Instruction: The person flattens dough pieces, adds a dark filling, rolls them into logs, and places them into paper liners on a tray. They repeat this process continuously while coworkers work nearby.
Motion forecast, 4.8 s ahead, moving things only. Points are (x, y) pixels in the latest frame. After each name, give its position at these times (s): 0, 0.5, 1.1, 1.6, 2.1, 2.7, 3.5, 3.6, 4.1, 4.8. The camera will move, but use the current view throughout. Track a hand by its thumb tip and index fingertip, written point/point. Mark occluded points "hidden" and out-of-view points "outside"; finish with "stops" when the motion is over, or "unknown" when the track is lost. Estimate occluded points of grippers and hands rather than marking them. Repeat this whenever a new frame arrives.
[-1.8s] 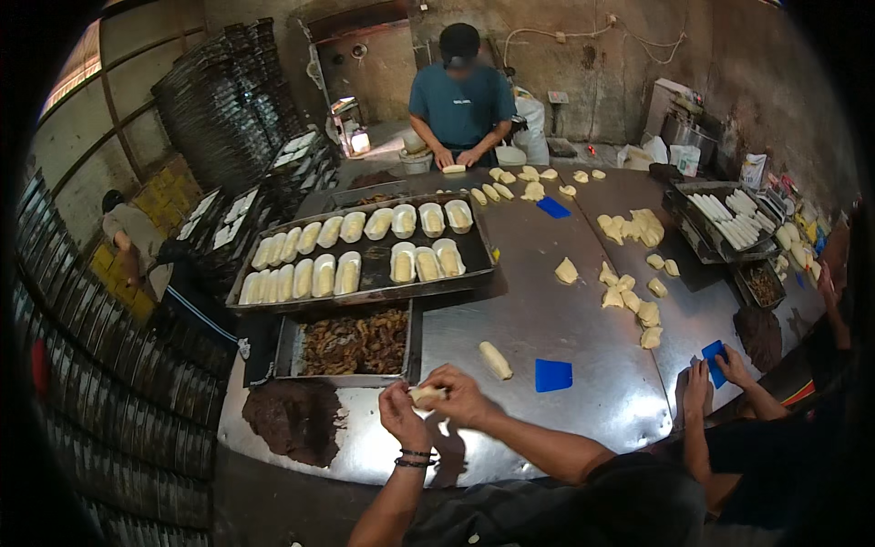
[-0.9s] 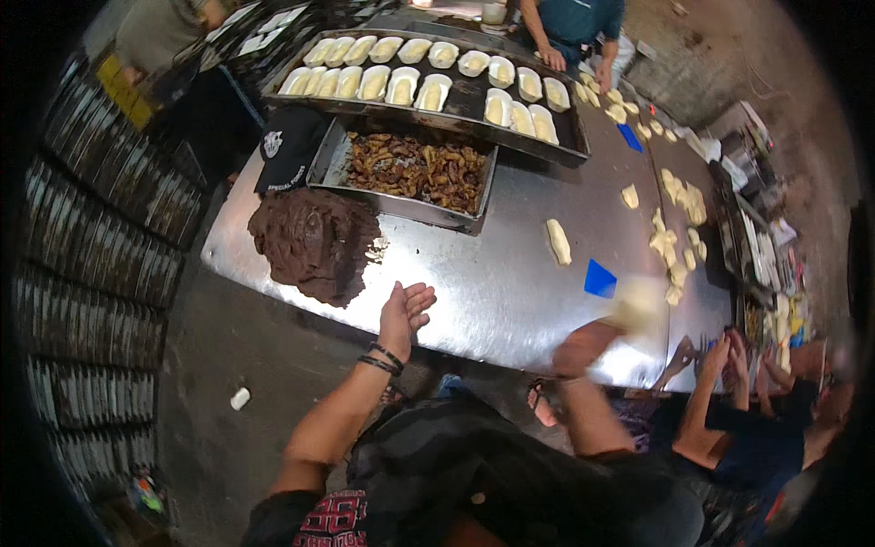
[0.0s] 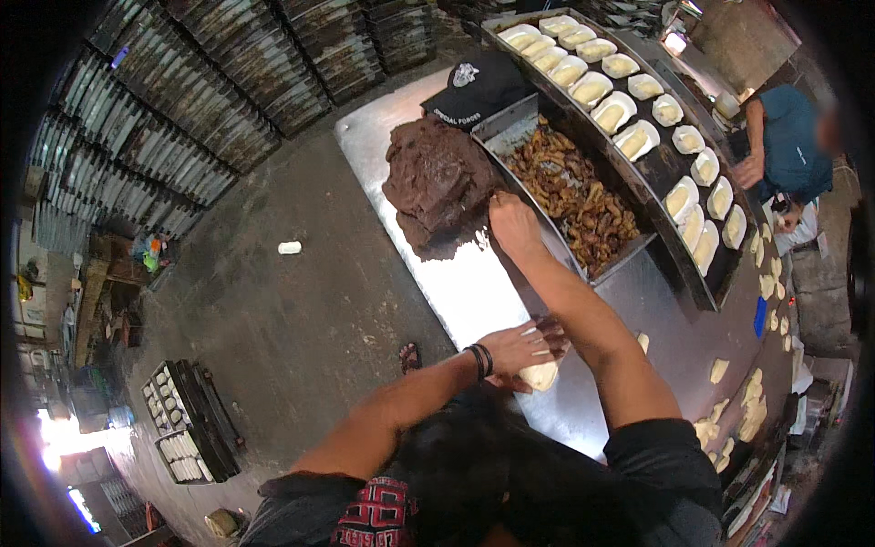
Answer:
pale dough piece: (539, 369) (548, 356) (538, 365) (537, 360) (537, 360) (537, 360) (531, 360) (530, 361) (521, 368) (513, 373)
dab of chocolate paste: hidden (564, 313) (557, 344) (551, 343) (551, 343) hidden hidden hidden hidden hidden
cooked banana slice: hidden hidden hidden hidden (598, 237) (546, 335) hidden hidden hidden hidden
left hand: (527, 392)/(559, 355) (494, 419)/(532, 394) (519, 371)/(549, 341) (510, 315)/(521, 296) (517, 314)/(526, 295) (532, 326)/(538, 305) (504, 380)/(514, 368) (504, 379)/(516, 365) (481, 387)/(508, 365) (465, 399)/(489, 385)
right hand: (500, 214)/(497, 204) (567, 326)/(561, 310) (541, 379)/(539, 376) (551, 197)/(540, 180) (600, 238)/(597, 231) (560, 346)/(562, 334) (530, 383)/(530, 365) (531, 381)/(532, 362) (512, 393)/(524, 371) (517, 371)/(527, 367)

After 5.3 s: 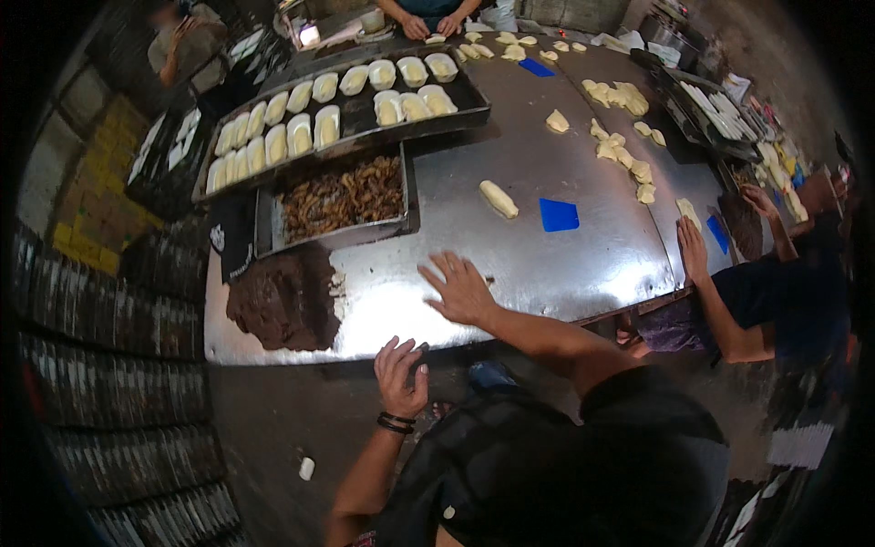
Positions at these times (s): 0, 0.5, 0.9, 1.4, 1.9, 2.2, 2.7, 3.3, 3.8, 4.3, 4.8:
pale dough piece: (489, 252) (510, 201) (510, 189) stops
pale dough piece: (556, 122) (556, 122) (556, 122) (549, 136) (425, 247) (414, 327) (441, 286) (440, 295) (433, 300) stops
left hand: (417, 368)/(416, 356) (412, 316)/(406, 306) (412, 324)/(404, 314) (416, 325)/(406, 316) (379, 239)/(408, 247) (349, 315)/(396, 316) (447, 300)/(420, 278) (463, 321)/(432, 285) (485, 351)/(474, 323) (365, 321)/(361, 314) (374, 326)/(368, 319)
right hand: (435, 306)/(429, 271) (496, 204)/(496, 205) (529, 146)/(529, 151) (544, 140)/(550, 133) (408, 245)/(416, 243) (405, 319)/(404, 316) (455, 311)/(447, 296) (338, 279)/(339, 277) (431, 292)/(419, 289) (368, 296)/(356, 269) (364, 188)/(350, 192)

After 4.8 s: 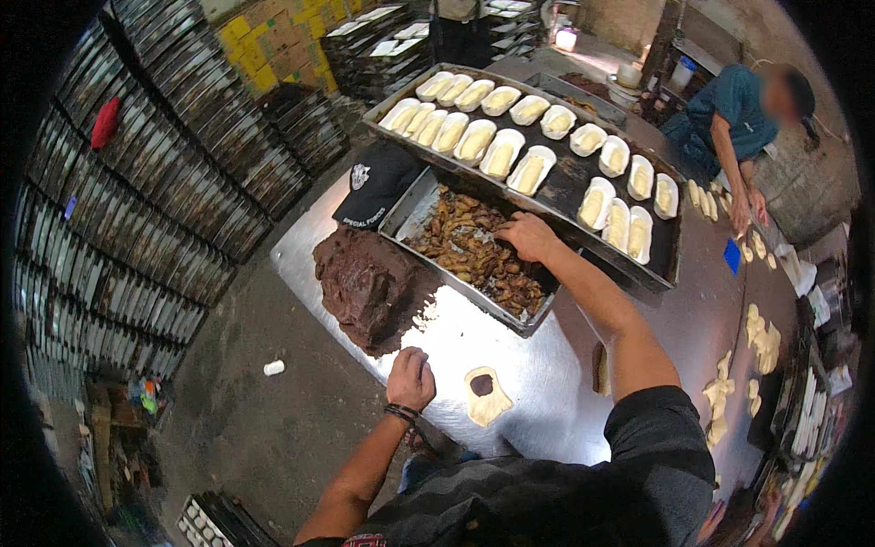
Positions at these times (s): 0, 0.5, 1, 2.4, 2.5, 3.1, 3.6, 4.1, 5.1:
pale dough piece: (485, 397) (485, 397) (485, 397) (490, 406) (491, 401) (489, 407) (488, 413) (635, 372) (637, 370)
pale dough piece: (712, 390) (712, 390) (712, 390) (712, 390) (712, 390) (712, 390) (712, 390) (712, 390) (694, 375)
cooked banana slice: hidden (524, 248) (481, 374) hidden hidden hidden hidden hidden hidden
left hand: (424, 365)/(425, 357) (432, 364)/(432, 354) (471, 380)/(468, 361) (480, 457)/(484, 424) (478, 455)/(484, 425) (453, 460)/(461, 447) (419, 411)/(426, 407) (453, 381)/(455, 374) (460, 369)/(460, 363)
right hand: (519, 244)/(505, 236) (529, 260)/(529, 241) (486, 386)/(484, 367) (502, 435)/(491, 415) (507, 435)/(493, 416) (484, 420)/(481, 397) (467, 408)/(472, 377) (621, 361)/(623, 356) (690, 369)/(701, 369)

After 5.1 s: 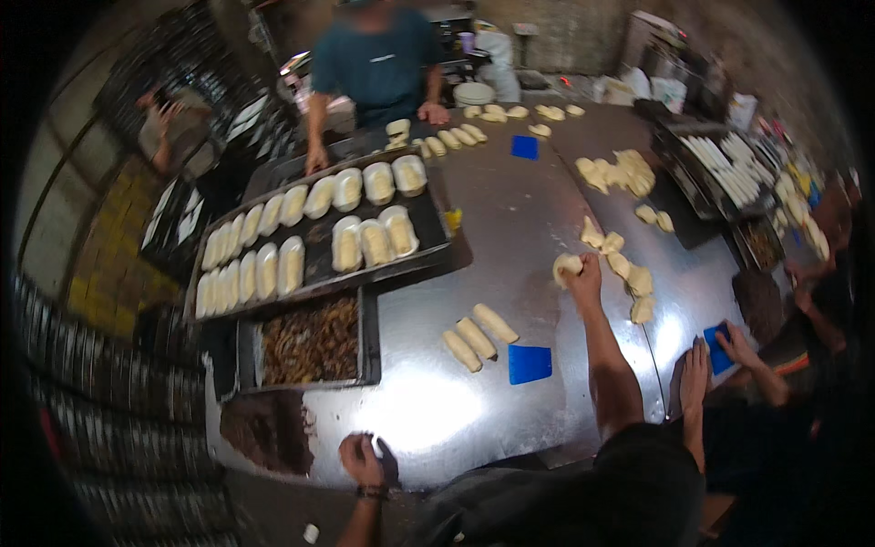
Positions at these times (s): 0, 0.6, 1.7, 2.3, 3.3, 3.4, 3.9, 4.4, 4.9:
pale dough piece: (566, 269) (343, 449) (389, 425) (414, 430) (405, 442) stops
cooked banana slice: hidden hidden hidden hidden hidden hidden hidden (344, 331) (390, 418)
left hand: (369, 438)/(367, 433) (314, 426)/(343, 431) (422, 434)/(405, 409) (427, 436)/(408, 413) (410, 446)/(389, 416) (386, 439)/(361, 418) (367, 435)/(351, 421) (369, 429)/(352, 416) (374, 425)/(365, 410)
right hand: (558, 269)/(570, 258) (346, 442)/(356, 429) (401, 445)/(409, 437) (319, 410)/(316, 408) (419, 427)/(410, 422) (396, 388)/(390, 385) (355, 313)/(350, 308) (345, 328)/(343, 322) (401, 413)/(396, 412)

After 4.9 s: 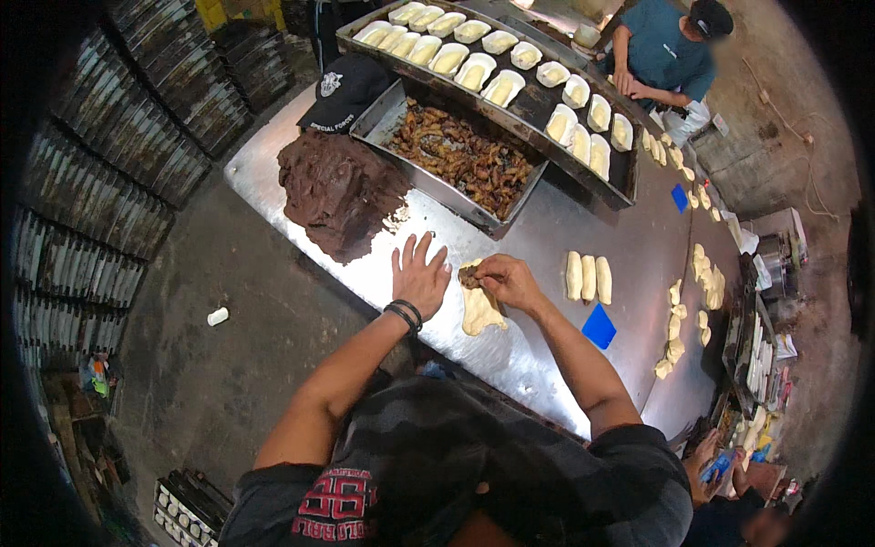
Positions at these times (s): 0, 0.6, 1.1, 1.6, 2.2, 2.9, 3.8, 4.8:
pale dough piece: (479, 301) (475, 292) (479, 304) (480, 309) (479, 312) hidden (604, 283) (618, 281)
pale dough piece: (674, 293) (674, 293) (674, 293) (674, 293) (674, 293) (674, 293) (674, 293) (693, 276)
left hand: (447, 270)/(444, 251) (474, 319)/(470, 301) (466, 339)/(469, 310) (482, 374)/(476, 326) (477, 374)/(473, 330) (450, 399)/(458, 373) (425, 284)/(424, 273) (423, 298)/(417, 282)
right hand: (484, 281)/(479, 275) (484, 313)/(474, 296) (484, 339)/(478, 309) (485, 349)/(479, 319) (486, 351)/(479, 327) (464, 335)/(463, 311) (595, 276)/(592, 274) (687, 273)/(692, 267)

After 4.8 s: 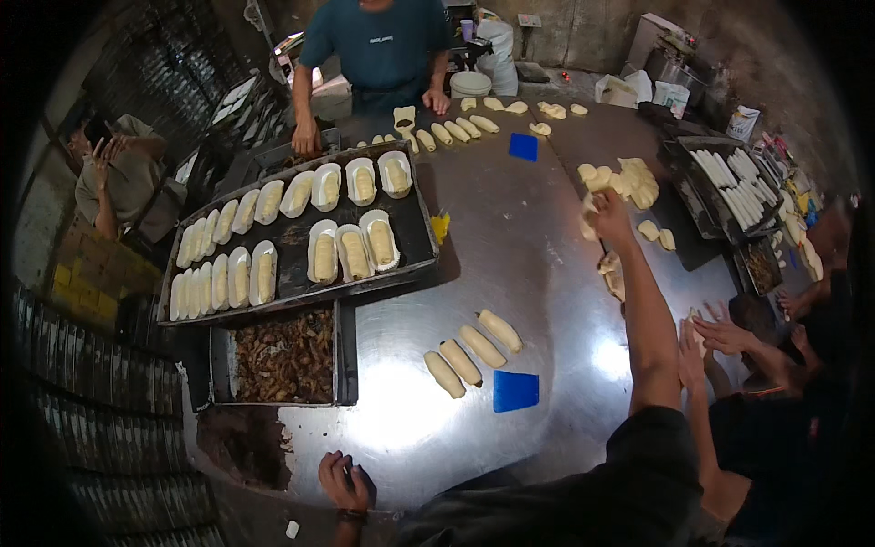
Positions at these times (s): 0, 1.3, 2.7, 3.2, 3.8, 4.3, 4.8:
pale dough piece: (591, 216) outside (386, 443) (386, 458) stops
dab of chocolate paste: hidden hidden (298, 415) (369, 437) (371, 442) (371, 442) hidden
cooked banana slice: hidden hidden hidden hidden hidden (319, 320) (372, 442)
left hand: (355, 468)/(344, 458) (297, 468)/(325, 455) (424, 476)/(404, 445) (398, 481)/(380, 455) (348, 449)/(334, 433) (348, 451)/(334, 435) (355, 443)/(339, 424)
right hand: (584, 216)/(586, 203) (294, 531)/(305, 524) (305, 412)/(304, 412) (387, 443)/(375, 435) (351, 321)/(332, 316) (320, 319)/(318, 314) (384, 442)/(369, 436)

